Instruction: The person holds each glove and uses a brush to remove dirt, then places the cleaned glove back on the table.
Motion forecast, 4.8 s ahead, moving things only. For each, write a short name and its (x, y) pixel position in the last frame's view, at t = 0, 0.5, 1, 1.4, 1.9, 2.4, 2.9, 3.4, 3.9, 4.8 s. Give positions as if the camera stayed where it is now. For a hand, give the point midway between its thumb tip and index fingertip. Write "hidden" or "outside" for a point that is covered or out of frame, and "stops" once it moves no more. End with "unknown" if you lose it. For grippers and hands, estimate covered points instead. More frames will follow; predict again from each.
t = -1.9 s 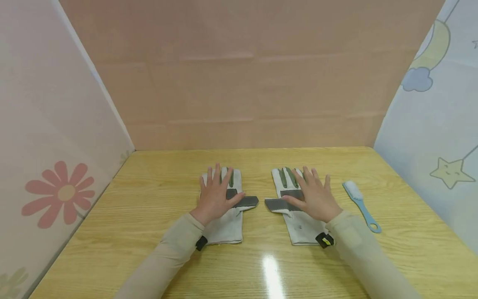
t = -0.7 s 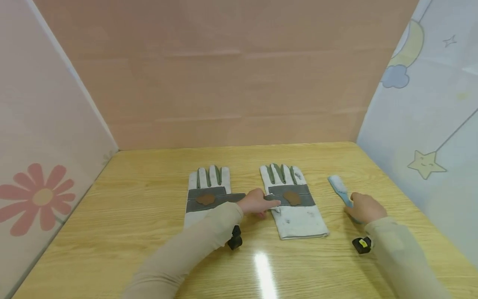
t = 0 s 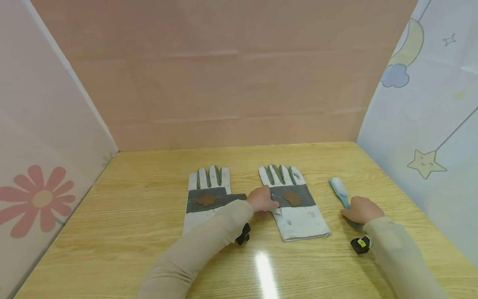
white and gray work glove: (294, 202) (294, 202) (283, 198) (277, 195) (265, 187) (259, 183) (255, 183) stops
light blue brush: (345, 200) (346, 197) (335, 187) (313, 179) (286, 178) (275, 182) (276, 182) (275, 182) (278, 183) (275, 179)
brown clump of dirt: (293, 199) (295, 199) (283, 193) (279, 190) (267, 181) hidden hidden hidden (258, 178) (259, 178)
left hand: (278, 206) (282, 199) (270, 188) (264, 182) (250, 175) (245, 171) stops
right hand: (355, 215) (359, 211) (350, 198) (328, 189) (297, 191) (285, 194) (287, 195) (286, 196) (291, 197) (287, 194)

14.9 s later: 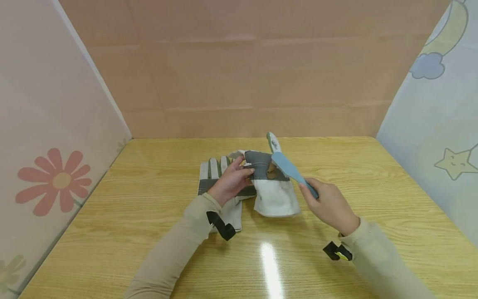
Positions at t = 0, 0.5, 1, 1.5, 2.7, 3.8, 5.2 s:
brown clump of dirt: (273, 172) (272, 170) (272, 170) hidden hidden (268, 160) (268, 160)

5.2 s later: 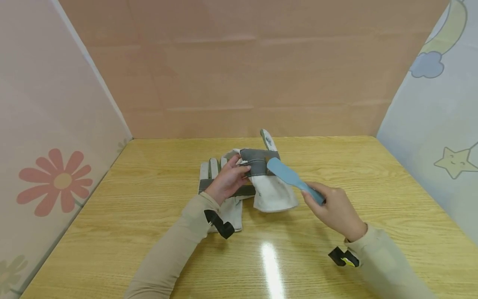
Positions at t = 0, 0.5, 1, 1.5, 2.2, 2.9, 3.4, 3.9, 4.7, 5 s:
brown clump of dirt: (268, 159) (269, 159) (268, 161) (269, 161) (268, 163) (268, 161) (270, 161) (273, 165) (276, 171) (276, 170)

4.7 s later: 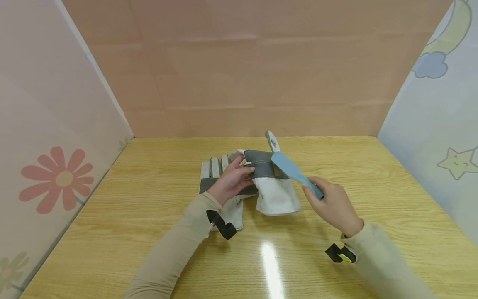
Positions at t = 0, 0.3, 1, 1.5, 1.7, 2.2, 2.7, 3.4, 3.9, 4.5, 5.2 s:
brown clump of dirt: (277, 170) (277, 169) (277, 170) (276, 170) (276, 170) (278, 173) (281, 172) (297, 173) (309, 174) stops
right hand: (308, 186) (311, 185) (311, 189) (313, 190) (314, 191) (310, 190) (315, 190) (316, 190) (308, 195) (305, 196) unknown

